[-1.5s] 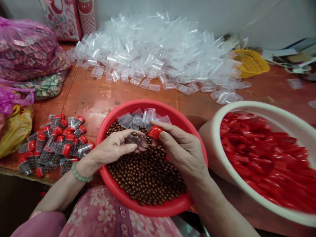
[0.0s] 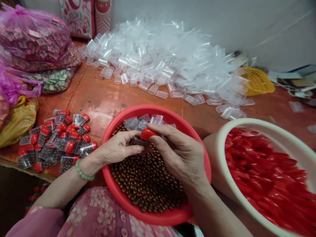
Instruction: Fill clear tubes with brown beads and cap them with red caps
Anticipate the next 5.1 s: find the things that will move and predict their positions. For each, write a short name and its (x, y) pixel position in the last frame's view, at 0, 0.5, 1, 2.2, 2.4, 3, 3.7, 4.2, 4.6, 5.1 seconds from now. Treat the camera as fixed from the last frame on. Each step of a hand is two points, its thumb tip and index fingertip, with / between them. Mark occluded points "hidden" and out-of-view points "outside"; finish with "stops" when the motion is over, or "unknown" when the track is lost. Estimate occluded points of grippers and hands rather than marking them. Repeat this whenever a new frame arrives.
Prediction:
clear plastic tube: (140, 142) (136, 141) (135, 144) hidden hidden hidden (71, 125) stops
red cap: (148, 134) (140, 133) (136, 133) hidden hidden hidden (71, 118) stops
clear plastic tube: (132, 124) (132, 124) (132, 124) (132, 124) (132, 124) (130, 123) (131, 158) (134, 166) (135, 163) (138, 158)
left hand: (149, 151)/(156, 142) (144, 149)/(154, 143) (144, 147)/(148, 143) (131, 146)/(130, 157) unknown
right hand: (150, 138)/(145, 126) (143, 136)/(140, 129) (125, 151)/(135, 126) (125, 160)/(122, 151) (121, 165)/(114, 157) (133, 128)/(130, 120) (136, 157)/(126, 151) (140, 169)/(135, 166) (139, 168)/(134, 167) (138, 162)/(130, 155)

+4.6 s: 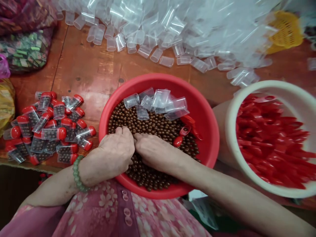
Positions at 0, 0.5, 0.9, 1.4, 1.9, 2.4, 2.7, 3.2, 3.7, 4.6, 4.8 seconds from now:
clear plastic tube: (138, 145) (141, 140) (147, 139) (148, 136) (140, 127) (141, 123) (147, 135) (147, 138) (141, 134) (134, 133) (135, 135)
red cap: hidden hidden hidden hidden (208, 134) (186, 129) (177, 128) (187, 143) (167, 142) (172, 165) (165, 165)
left hand: (131, 155)/(131, 133) (142, 155)/(140, 120) (152, 147)/(157, 128) (155, 145)/(152, 142) (152, 134)/(149, 131) (153, 132)/(150, 126) (164, 147)/(157, 132) (168, 154)/(162, 144) (159, 144)/(151, 136) (164, 154)/(148, 135) (168, 161)/(147, 137)
right hand: (141, 149)/(136, 149) (141, 144)/(132, 138) (149, 143)/(143, 143) (156, 141)/(150, 138) (155, 157)/(155, 157) (189, 134)/(180, 135) (179, 136)/(171, 129) (172, 149)/(162, 144) (163, 142)/(156, 140) (163, 163)/(155, 139) (155, 161)/(153, 150)

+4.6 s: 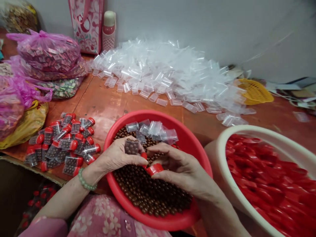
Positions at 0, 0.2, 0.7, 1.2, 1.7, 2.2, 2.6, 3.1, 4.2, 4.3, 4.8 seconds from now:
clear plastic tube: (132, 147) (132, 148) (131, 147) (132, 146) (137, 152) (136, 151) (139, 152) (137, 149) stops
red cap: (155, 169) (150, 169) (154, 158) (162, 149) (139, 142) (147, 144) (135, 143) (148, 140) (149, 143) (146, 139) (139, 142)
left hand: (152, 165)/(142, 151) (154, 168)/(141, 153) (127, 128)/(143, 146) (139, 158)/(148, 147) (146, 164)/(152, 164) (145, 161)/(148, 158) (147, 161)/(150, 161) (148, 159)/(149, 155) (148, 157)/(149, 152) stops
right hand: (152, 173)/(147, 153) (147, 172)/(144, 161) (151, 160)/(152, 153) (167, 147)/(163, 142) (139, 144)/(140, 137) (151, 145)/(152, 140) (139, 144)/(139, 141) (151, 144)/(151, 141) (154, 146)/(151, 145) (151, 142)/(149, 141) (145, 143)/(142, 144)

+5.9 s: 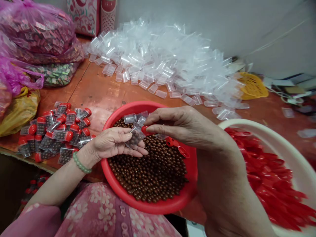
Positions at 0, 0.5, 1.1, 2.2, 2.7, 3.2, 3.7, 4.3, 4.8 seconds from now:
clear plastic tube: (135, 137) (132, 134) (129, 132) (155, 116) (128, 129) (122, 135) (76, 110) (78, 103) (79, 102)
red cap: (146, 130) (138, 121) (135, 122) (164, 109) (131, 119) (125, 126) (84, 109) (85, 102) (86, 102)
clear plastic tube: hidden hidden hidden hidden (166, 127) (166, 127) (166, 127) (163, 125) (148, 142)
left hand: (134, 137)/(143, 139) (131, 129)/(140, 132) (127, 126)/(135, 130) (121, 117)/(132, 120) (125, 114)/(134, 120) (119, 117)/(132, 122) (81, 105)/(83, 102) (88, 113)/(86, 105) (136, 163)/(128, 140)
right hand: (146, 130)/(144, 130) (139, 121)/(141, 118) (134, 121)/(136, 123) (137, 124)/(158, 100) (121, 133)/(126, 111) (115, 139)/(115, 121) (143, 138)/(141, 124) (162, 131)/(164, 132) (141, 142)/(144, 145)

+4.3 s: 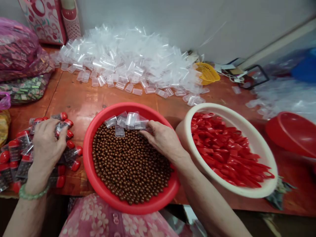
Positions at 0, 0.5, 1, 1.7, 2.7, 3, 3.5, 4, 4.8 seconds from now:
clear plastic tube: (142, 125) (132, 144) (123, 166) (119, 151) (111, 144) (109, 142) (111, 144) (107, 141) (106, 140)
red cap: hidden (153, 138) (153, 138) (152, 131) (128, 132) (125, 137) (122, 143) (122, 140) (122, 135)
left hand: (66, 129)/(63, 121) (124, 169)/(113, 147) (121, 175)/(126, 152) (126, 156)/(128, 150) (123, 149)/(122, 146) (122, 146)/(119, 142) (121, 147)/(121, 144) (121, 143)/(119, 143) (96, 119)/(118, 135)
right hand: (142, 131)/(145, 131) (127, 145)/(129, 148) (120, 159)/(120, 161) (149, 138)/(148, 140) (126, 138)/(125, 135) (124, 143)/(123, 140) (128, 137)/(128, 132) (123, 150)/(113, 137) (124, 135)/(131, 129)

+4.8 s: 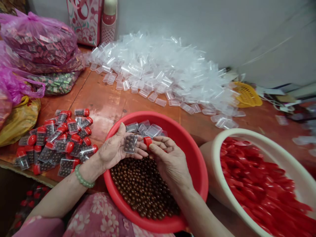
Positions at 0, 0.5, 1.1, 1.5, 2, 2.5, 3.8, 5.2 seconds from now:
clear plastic tube: (130, 144) (130, 144) (131, 145) (129, 137) (125, 138) (127, 138) (136, 147) (138, 146)
red cap: (148, 142) (150, 146) (152, 151) (148, 139) (133, 139) (138, 134) (149, 134) (142, 135)
left hand: (123, 121)/(144, 141) (121, 120)/(144, 143) (121, 120)/(145, 143) (141, 146)/(140, 140) (146, 149)/(138, 137) (143, 144)/(141, 138) (148, 156)/(149, 152) (139, 154)/(150, 147)
right hand: (150, 144)/(156, 138) (145, 141)/(148, 146) (145, 139)/(153, 135) (133, 138)/(147, 136) (135, 134)/(132, 134) (137, 136)/(140, 130) (149, 138)/(149, 130) (142, 137)/(139, 130)

